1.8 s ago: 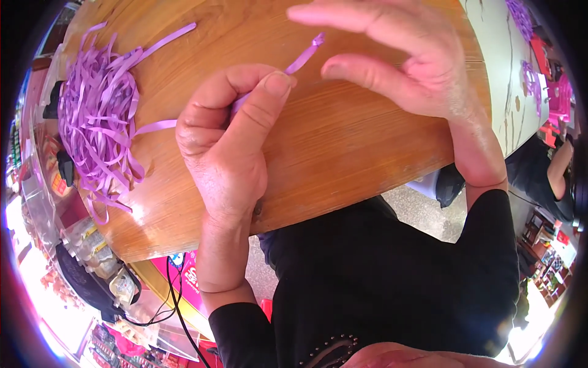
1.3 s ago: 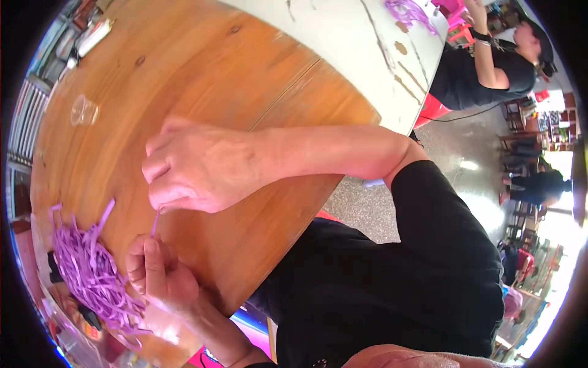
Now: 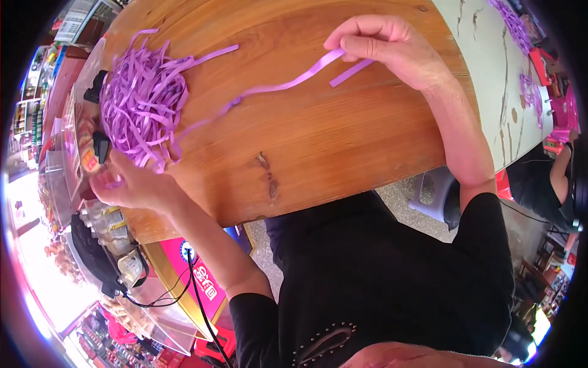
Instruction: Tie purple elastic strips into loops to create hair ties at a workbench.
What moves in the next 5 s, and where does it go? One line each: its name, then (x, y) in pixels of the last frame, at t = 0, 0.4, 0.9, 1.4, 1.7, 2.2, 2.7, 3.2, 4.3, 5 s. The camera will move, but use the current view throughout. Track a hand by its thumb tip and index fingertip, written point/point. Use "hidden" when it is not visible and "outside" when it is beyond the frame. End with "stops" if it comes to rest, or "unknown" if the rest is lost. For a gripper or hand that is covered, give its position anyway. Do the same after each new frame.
purple elastic strip: (241, 98) (226, 116) (211, 134) (225, 105) (224, 105) (225, 103) (227, 104) (235, 100) stops
left hand: (113, 147)/(100, 162) (345, 70)/(331, 46) (259, 61)/(253, 47) (311, 64)/(314, 61) (309, 68)/(310, 63) (308, 70)/(309, 67) (308, 66)/(309, 63) (310, 64)/(309, 56) (315, 67)/(320, 63) (312, 69)/(313, 66)
right hand: (344, 39)/(331, 42) (350, 65)/(338, 55) (345, 59)/(336, 53) (346, 54)/(345, 43) (390, 59)/(394, 40) (343, 61)/(335, 57) (344, 90)/(332, 84) (339, 82)/(323, 78) (334, 73)/(328, 66) (338, 73)/(338, 55)

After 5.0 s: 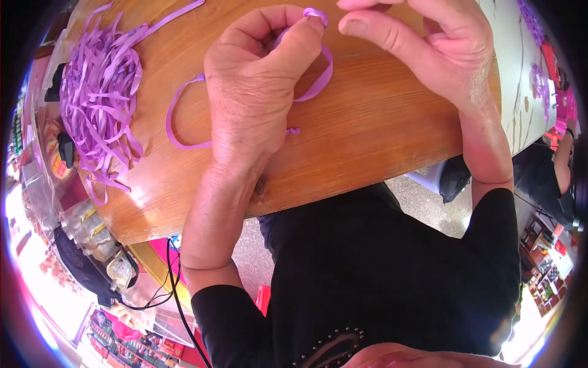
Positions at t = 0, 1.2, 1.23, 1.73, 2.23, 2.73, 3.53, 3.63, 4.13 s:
purple elastic strip: (198, 78) (202, 73) (201, 75) (200, 76) (203, 70) (202, 65) (207, 63) (209, 60) (195, 69)
left hand: (310, 22)/(311, 18) (312, 24)/(320, 23) (312, 25)/(319, 23) (308, 21)/(309, 16) (309, 19)/(322, 14) (300, 17)/(317, 6) (327, 41)/(328, 20) (329, 42)/(326, 20) (312, 23)/(317, 12)
right hand: (356, 29)/(360, 1) (362, 25)/(356, 15) (352, 20)/(346, 10) (341, 19)/outside (346, 1)/(335, 15) (365, 16)/outside (389, 42)/(385, 32) (404, 49)/(397, 35) (387, 5)/outside

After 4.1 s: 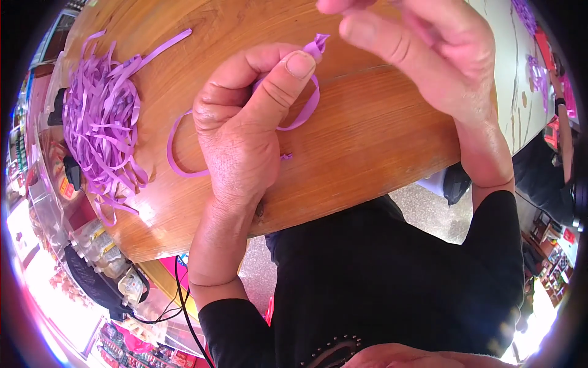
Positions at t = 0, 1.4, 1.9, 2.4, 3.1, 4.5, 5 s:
purple elastic strip: (187, 113) (287, 115) (289, 112) (273, 114) (222, 51) (274, 199) (301, 89)
left hand: (294, 57)/(298, 44) (266, 58)/(264, 53) (286, 68)/(280, 60) (270, 64)/(267, 61) (213, 83)/(206, 66) (247, 126)/(242, 78) (174, 178)/(174, 167)
right hand: (365, 34)/outside (335, 66)/(311, 7) (327, 60)/(313, 35) (345, 51)/(342, 47) unknown

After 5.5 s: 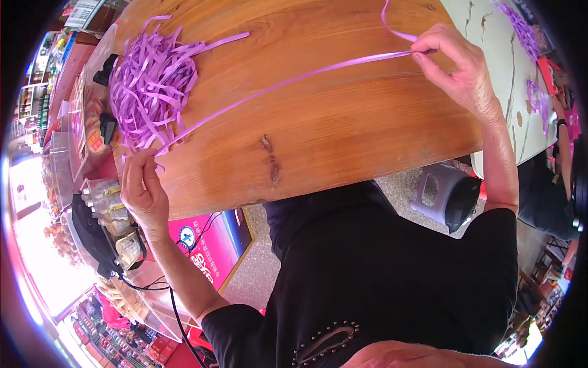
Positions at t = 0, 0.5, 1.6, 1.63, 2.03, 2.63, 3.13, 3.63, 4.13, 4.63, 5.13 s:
purple elastic strip: (299, 77) (297, 84) (288, 77) (285, 76) (283, 78) (279, 80) (309, 103) (313, 101) (318, 98) (319, 96) (324, 101)
left hand: (148, 158)/(151, 151) (140, 174)/(143, 167) (128, 189)/(132, 174) (127, 189)/(130, 172) (124, 187)/(126, 168) (124, 175)/(134, 158) (212, 120)/(220, 105) (282, 118)/(286, 107) (299, 107)/(298, 98) (310, 105)/(304, 96) (316, 108)/(310, 99)
right hand: (424, 53)/(423, 46) (446, 54)/(445, 49) (473, 39)/(464, 30) (475, 38)/(466, 29) (487, 32)/(474, 19) (487, 21)/(479, 12) (384, 46)/(360, 25) (329, 98)/(312, 74) (336, 94)/(317, 76) (332, 100)/(319, 89) (324, 99)/(320, 85)

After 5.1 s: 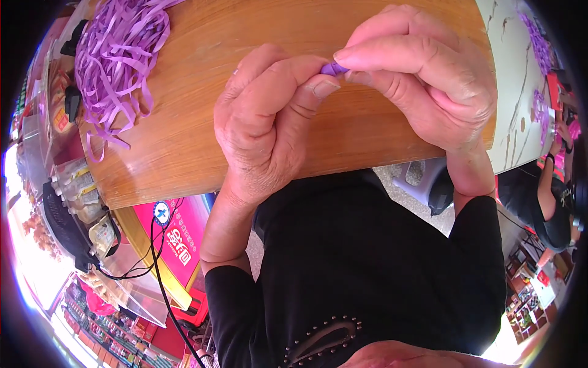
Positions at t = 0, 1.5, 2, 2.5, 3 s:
purple elastic strip: (334, 69) (342, 53) (346, 57) (364, 56) (364, 56)
left hand: (329, 78)/(324, 66) (306, 54)/(329, 53) (267, 52)/(263, 29) unknown
right hand: (350, 70)/(352, 49) (360, 76)/(336, 11) (400, 15)/(394, 1) unknown

